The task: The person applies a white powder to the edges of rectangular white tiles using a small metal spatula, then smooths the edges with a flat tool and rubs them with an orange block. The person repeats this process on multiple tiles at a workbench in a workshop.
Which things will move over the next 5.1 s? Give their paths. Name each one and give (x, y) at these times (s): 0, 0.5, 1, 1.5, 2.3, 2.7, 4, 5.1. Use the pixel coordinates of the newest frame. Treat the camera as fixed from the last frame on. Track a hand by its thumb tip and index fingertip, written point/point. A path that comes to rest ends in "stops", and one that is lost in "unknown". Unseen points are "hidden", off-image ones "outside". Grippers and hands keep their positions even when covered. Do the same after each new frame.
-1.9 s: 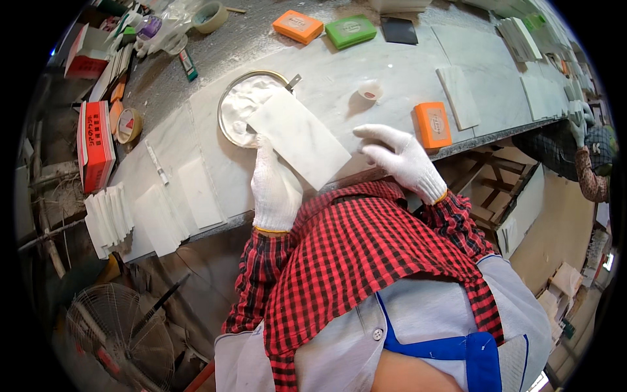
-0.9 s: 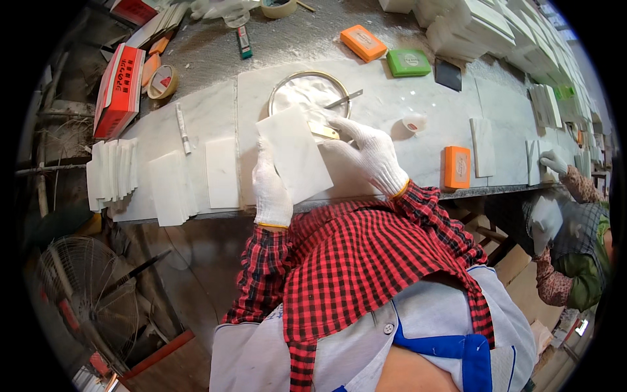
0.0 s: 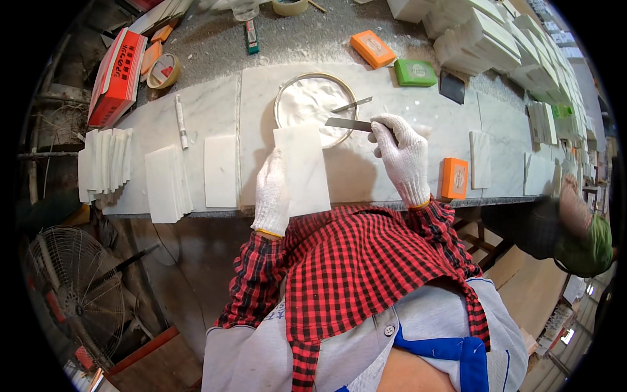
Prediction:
white rectangular marble tile: (303, 170) (302, 171) (303, 172) (301, 171) (301, 171) (301, 171) (298, 176) (360, 186)
flat metal blade spatula: (350, 124) (350, 123) (339, 127) (347, 131) (335, 134) (331, 141) (343, 128) (344, 130)
small translucent glue bottle: (422, 130) (422, 130) (422, 130) (422, 130) (422, 130) (422, 130) (422, 130) (434, 168)
left hand: (275, 148)/(293, 148) (283, 154)/(292, 153) (285, 154)/(293, 153) (284, 151)/(292, 152) (284, 152)/(290, 151) (284, 152)/(289, 150) (285, 153)/(292, 153) (358, 164)/(360, 161)
right hand: (376, 127)/(373, 122) (375, 124)/(370, 121) (363, 130)/(361, 121) (369, 130)/(367, 125) (363, 134)/(361, 129) (358, 137)/(356, 137) (364, 124)/(358, 122) (422, 175)/(420, 165)

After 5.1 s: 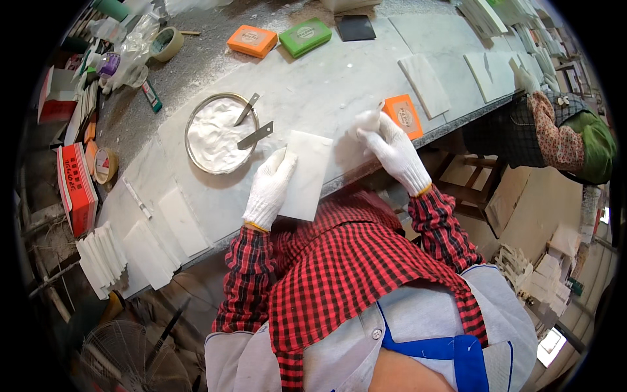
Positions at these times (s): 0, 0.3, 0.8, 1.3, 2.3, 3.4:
small translucent glue bottle: (366, 122) (360, 154) (351, 149) (352, 150) (353, 149) (348, 154)
right hand: (362, 133)/(355, 124) (361, 162)/(358, 154) (356, 146)/(353, 151) (355, 146)/(354, 152) (357, 143)/(354, 150) (352, 150)/(350, 156)

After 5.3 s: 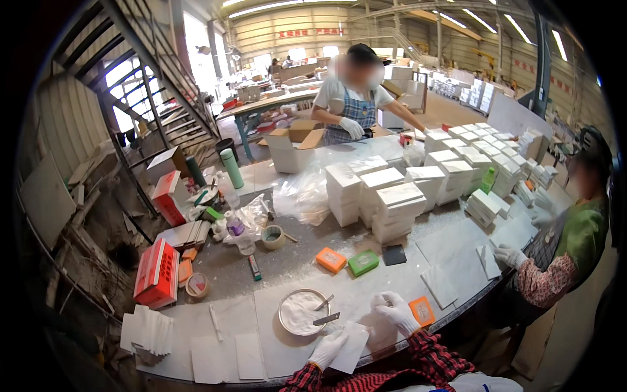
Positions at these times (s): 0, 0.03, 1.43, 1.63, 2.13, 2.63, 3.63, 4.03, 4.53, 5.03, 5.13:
white rectangular marble tile: (350, 347) (351, 347) (319, 356) (299, 350) (292, 342) (285, 329) (287, 316) (310, 352) (358, 342) (364, 340) (365, 339)
flat metal blade spatula: (326, 318) (326, 318) (326, 318) (326, 318) (325, 314) (316, 301) (328, 305) (343, 313) (395, 335) (379, 324) (377, 325)
left hand: (346, 334)/(348, 331) (346, 334)/(348, 331) (304, 349)/(304, 342) (284, 339)/(292, 337) (275, 334)/(279, 332) (278, 313)/(275, 317) (283, 317)/(276, 313) (304, 339)/(303, 332) (353, 332)/(352, 320) (361, 351)/(362, 318) (363, 349)/(366, 319)
right hand: (378, 306)/(379, 298) (376, 303)/(378, 296) (353, 321)/(353, 304) (341, 321)/(344, 303) (337, 308)/(331, 306) (329, 304)/(322, 294) (333, 309)/(330, 303) (352, 319)/(350, 308) (406, 341)/(407, 339) (391, 327)/(384, 321) (388, 328)/(381, 321)

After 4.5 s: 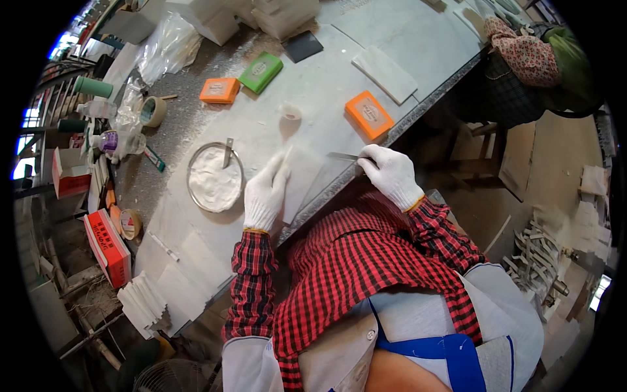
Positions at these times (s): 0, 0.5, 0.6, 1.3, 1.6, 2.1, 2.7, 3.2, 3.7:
flat metal blade spatula: (344, 156) (316, 148) (314, 149) (316, 151) (316, 151) (316, 147) (305, 150) (357, 132) (315, 149)
left hand: (287, 171)/(279, 153) (311, 188)/(291, 147) (312, 185)/(296, 146) (314, 181)/(308, 145) (317, 179)/(309, 147) (316, 184)/(296, 137) (308, 190)/(278, 155) (317, 188)/(286, 156) (308, 190)/(287, 161)
right hand: (362, 160)/(364, 156) (335, 146)/(322, 139) (332, 147)/(319, 141) (329, 157)/(325, 149) (328, 160)/(325, 149) (332, 160)/(324, 141) (325, 162)/(305, 147) (370, 151)/(364, 134) (335, 152)/(321, 140)

